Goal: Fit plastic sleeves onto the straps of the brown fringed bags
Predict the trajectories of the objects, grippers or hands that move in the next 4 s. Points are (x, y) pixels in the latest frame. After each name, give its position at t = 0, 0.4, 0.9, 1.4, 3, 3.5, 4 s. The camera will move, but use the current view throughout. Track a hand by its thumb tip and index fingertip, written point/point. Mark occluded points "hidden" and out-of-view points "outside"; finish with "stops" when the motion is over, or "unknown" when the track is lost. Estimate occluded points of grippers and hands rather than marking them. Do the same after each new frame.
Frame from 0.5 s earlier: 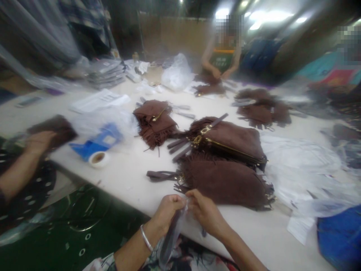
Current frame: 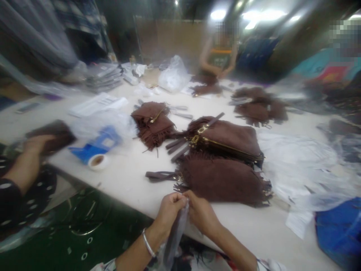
brown fringed bag: (222, 180) (223, 180) (227, 182) (229, 183) hidden hidden hidden
right hand: (192, 207)/(183, 200) (196, 206)/(187, 193) (192, 208)/(188, 207) (195, 208)/(190, 206) unknown

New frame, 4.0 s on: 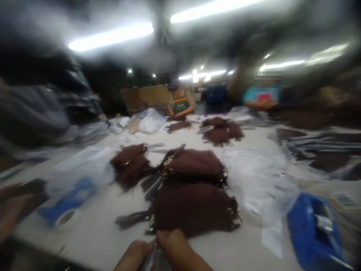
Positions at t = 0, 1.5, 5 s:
brown fringed bag: hidden (191, 209) (196, 164)

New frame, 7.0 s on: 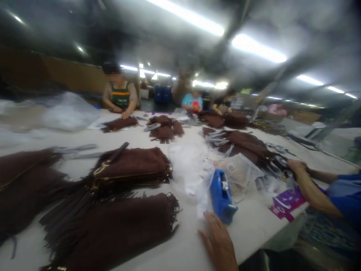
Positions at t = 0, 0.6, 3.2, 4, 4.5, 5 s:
right hand: (202, 232)/(205, 218) (211, 242)/(206, 226) unknown

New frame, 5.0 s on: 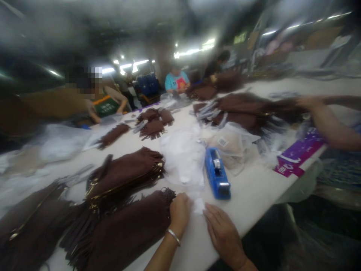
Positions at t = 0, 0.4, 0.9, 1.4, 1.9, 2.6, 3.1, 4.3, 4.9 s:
brown fringed bag: (127, 232) (127, 232) (127, 232) (127, 232) (127, 232) (122, 239) (116, 242) (120, 239) (122, 237)
small clear plastic sleeve: (197, 204) (195, 204) (197, 201) outside outside outside outside outside outside
left hand: (189, 201)/(188, 204) (187, 200)/(187, 206) (169, 210)/(173, 216) outside outside outside outside outside outside
right hand: (211, 222)/(202, 211) (202, 219)/(200, 203) (200, 216)/(203, 199) outside outside outside outside outside outside

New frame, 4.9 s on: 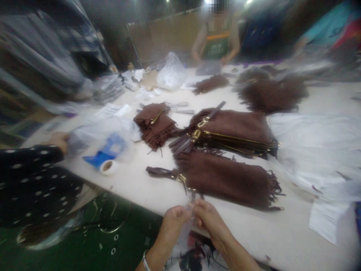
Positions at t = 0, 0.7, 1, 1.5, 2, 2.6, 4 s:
brown fringed bag: (227, 178) (228, 186) stops
small clear plastic sleeve: (189, 215) (186, 218) (189, 215) (190, 214) (192, 218) (192, 222) (195, 223)
left hand: (193, 212)/(194, 218) (181, 216)/(179, 221) (183, 207)/(183, 213) (186, 198)/(188, 200) (195, 201)/(192, 205) (189, 199)/(189, 206) (198, 210)/(193, 216)
right hand: (190, 202)/(195, 211) (195, 212)/(190, 204) (196, 210)/(191, 204) (192, 216)/(189, 211) (197, 214)/(197, 224) (199, 214)/(199, 220) (200, 210)/(200, 218)

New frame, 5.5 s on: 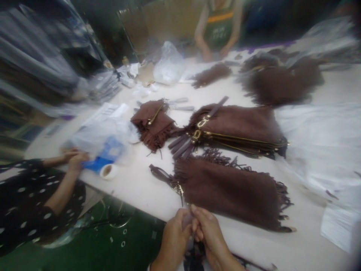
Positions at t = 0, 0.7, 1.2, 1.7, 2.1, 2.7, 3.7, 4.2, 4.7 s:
left hand: (196, 224)/(193, 218) (188, 212)/(191, 223) (192, 207)/(193, 215) (191, 206)/(193, 215) unknown
right hand: (193, 205)/(191, 213) (194, 206)/(190, 211) (199, 214)/(196, 218) (197, 210)/(196, 219) (198, 209)/(197, 215) (196, 209)/(195, 216) (196, 215)/(192, 211) (196, 216)/(192, 210) (198, 217)/(192, 211)

